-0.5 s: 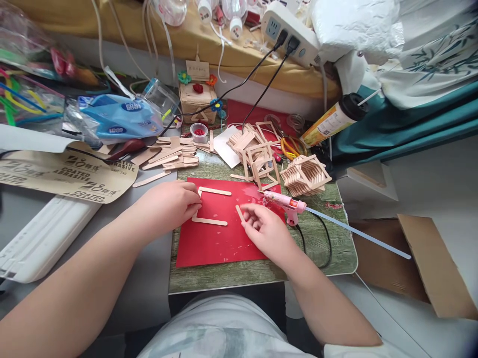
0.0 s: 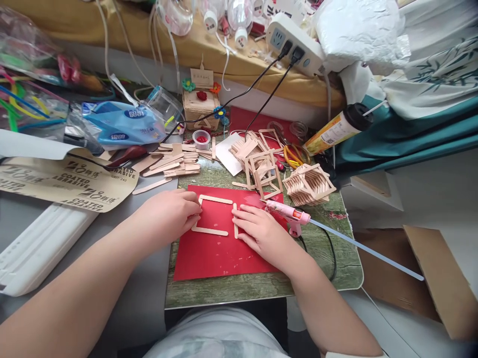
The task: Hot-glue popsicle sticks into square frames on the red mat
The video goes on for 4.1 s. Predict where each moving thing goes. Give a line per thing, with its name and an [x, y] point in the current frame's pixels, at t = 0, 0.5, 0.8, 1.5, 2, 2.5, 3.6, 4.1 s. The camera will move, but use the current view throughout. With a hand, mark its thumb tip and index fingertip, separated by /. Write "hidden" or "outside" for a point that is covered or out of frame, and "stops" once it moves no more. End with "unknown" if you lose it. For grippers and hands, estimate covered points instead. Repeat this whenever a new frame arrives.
pink hot glue gun: [290, 215] [290, 215] [290, 215] [293, 215] [324, 218] [262, 223] stops
right hand: [241, 233]/[230, 222] [283, 252]/[282, 258] [295, 230]/[307, 216] [285, 224]/[285, 218] [295, 221]/[292, 210] [253, 229]/[254, 228] [249, 223]/[256, 230] [249, 223]/[259, 233]

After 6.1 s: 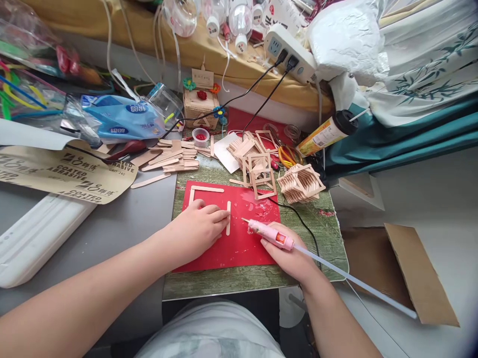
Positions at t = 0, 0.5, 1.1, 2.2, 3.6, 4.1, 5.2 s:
popsicle stick frame: [206, 203] [206, 203] [206, 203] [206, 203] [206, 203] [205, 202] [210, 214]
pink hot glue gun: [271, 235] [259, 247] [258, 247] [258, 246] [288, 215] [292, 217] [292, 217]
left hand: [222, 229]/[229, 223] [222, 230]/[230, 224] [216, 229]/[229, 224] [216, 226]/[229, 224] [218, 225]/[229, 223] [210, 202]/[212, 197] [220, 198]/[221, 197]
right hand: [263, 238]/[261, 239] [248, 250]/[259, 255] [251, 249]/[265, 255] [253, 247]/[265, 254] [279, 216]/[282, 218] [303, 244]/[314, 253] [241, 222]/[227, 218]

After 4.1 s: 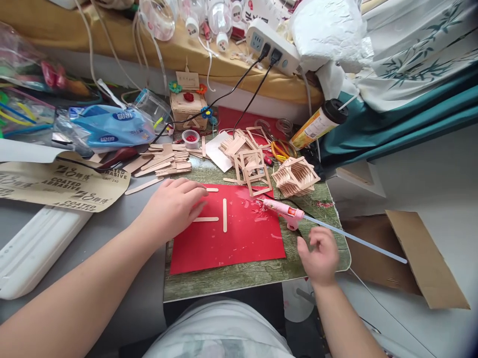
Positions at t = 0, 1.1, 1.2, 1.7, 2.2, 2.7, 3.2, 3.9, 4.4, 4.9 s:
popsicle stick frame: [201, 204] [208, 215] stops
left hand: [203, 203]/[205, 198] [214, 199]/[216, 197] [214, 199]/[216, 198] [214, 202]/[220, 198] [217, 201]/[224, 198] [217, 202]/[224, 200] [216, 201]/[224, 200] [216, 202]/[224, 199] [220, 232]/[222, 229] [222, 228]/[222, 231]
right hand: [300, 237]/[312, 246] [236, 221]/[222, 218] [237, 221]/[223, 218] [237, 221]/[226, 218] [236, 222]/[225, 221] [236, 221]/[225, 221] [240, 227]/[228, 230] [238, 226]/[227, 228] [239, 223]/[226, 222] [239, 223]/[226, 223]

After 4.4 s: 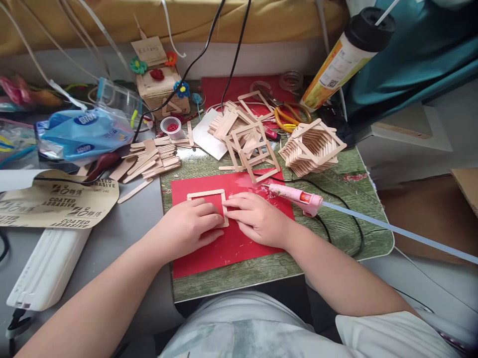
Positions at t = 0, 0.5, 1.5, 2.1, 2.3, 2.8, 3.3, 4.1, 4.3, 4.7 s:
popsicle stick frame: [207, 210] [207, 210] [208, 209] [207, 209] [207, 209] [208, 210] [208, 209] [213, 206] stops
right hand: [239, 219]/[224, 219] [239, 218]/[224, 221] [239, 219]/[225, 222] [232, 218]/[219, 212] [229, 218]/[218, 208] [235, 229]/[231, 234] [239, 218]/[230, 218] [233, 228]/[231, 228] stops

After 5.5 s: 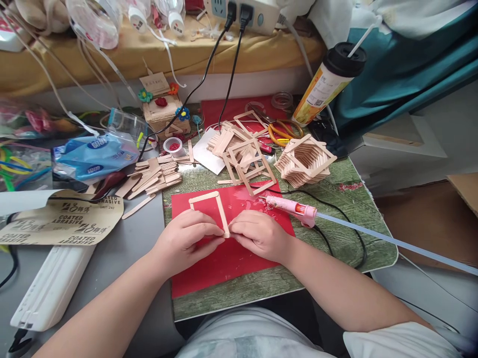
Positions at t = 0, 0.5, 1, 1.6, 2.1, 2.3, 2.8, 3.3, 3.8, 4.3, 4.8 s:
wooden popsicle stick: [223, 215] [220, 220] [219, 220] [220, 220] [217, 219] [216, 220] [217, 220] [217, 219] [217, 220] [209, 197] [233, 198]
popsicle stick frame: [208, 218] [204, 221] [204, 221] [206, 221] [204, 221] [203, 220] [204, 221] [203, 219] [203, 219] [191, 194] [223, 156]
left hand: [218, 238]/[223, 236] [199, 227]/[201, 220] [189, 235]/[193, 211] [189, 235]/[194, 211] [188, 221]/[190, 206] [191, 233]/[194, 203] [186, 232]/[195, 209] [181, 210]/[181, 204] [189, 221]/[179, 230] [180, 195]/[170, 202] [238, 167]/[220, 163]
right hand: [234, 234]/[227, 237] [226, 234]/[216, 217] [220, 238]/[213, 211] [229, 224]/[222, 221] [225, 231]/[217, 230] [221, 234]/[210, 215] [222, 233]/[210, 207] [232, 227]/[222, 225] [221, 235]/[212, 228] [227, 245]/[225, 248] [236, 241]/[231, 239]

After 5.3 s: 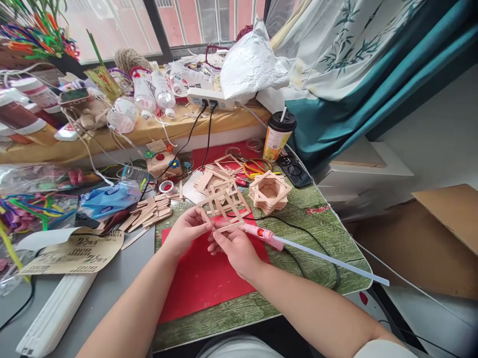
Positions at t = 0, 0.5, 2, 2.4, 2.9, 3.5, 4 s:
popsicle stick frame: [221, 210] [211, 222] [229, 203] stops
left hand: [213, 226]/[205, 224] [191, 221]/[193, 224] [143, 222]/[148, 216] [135, 219]/[140, 217] [137, 215]/[139, 216] [125, 218]/[129, 221] [139, 222]/[135, 225]
right hand: [214, 233]/[211, 232] [211, 247]/[216, 245] [204, 261]/[206, 263] [202, 261]/[206, 261] [168, 301]/[165, 301] [181, 272]/[183, 273] [182, 276]/[182, 280]

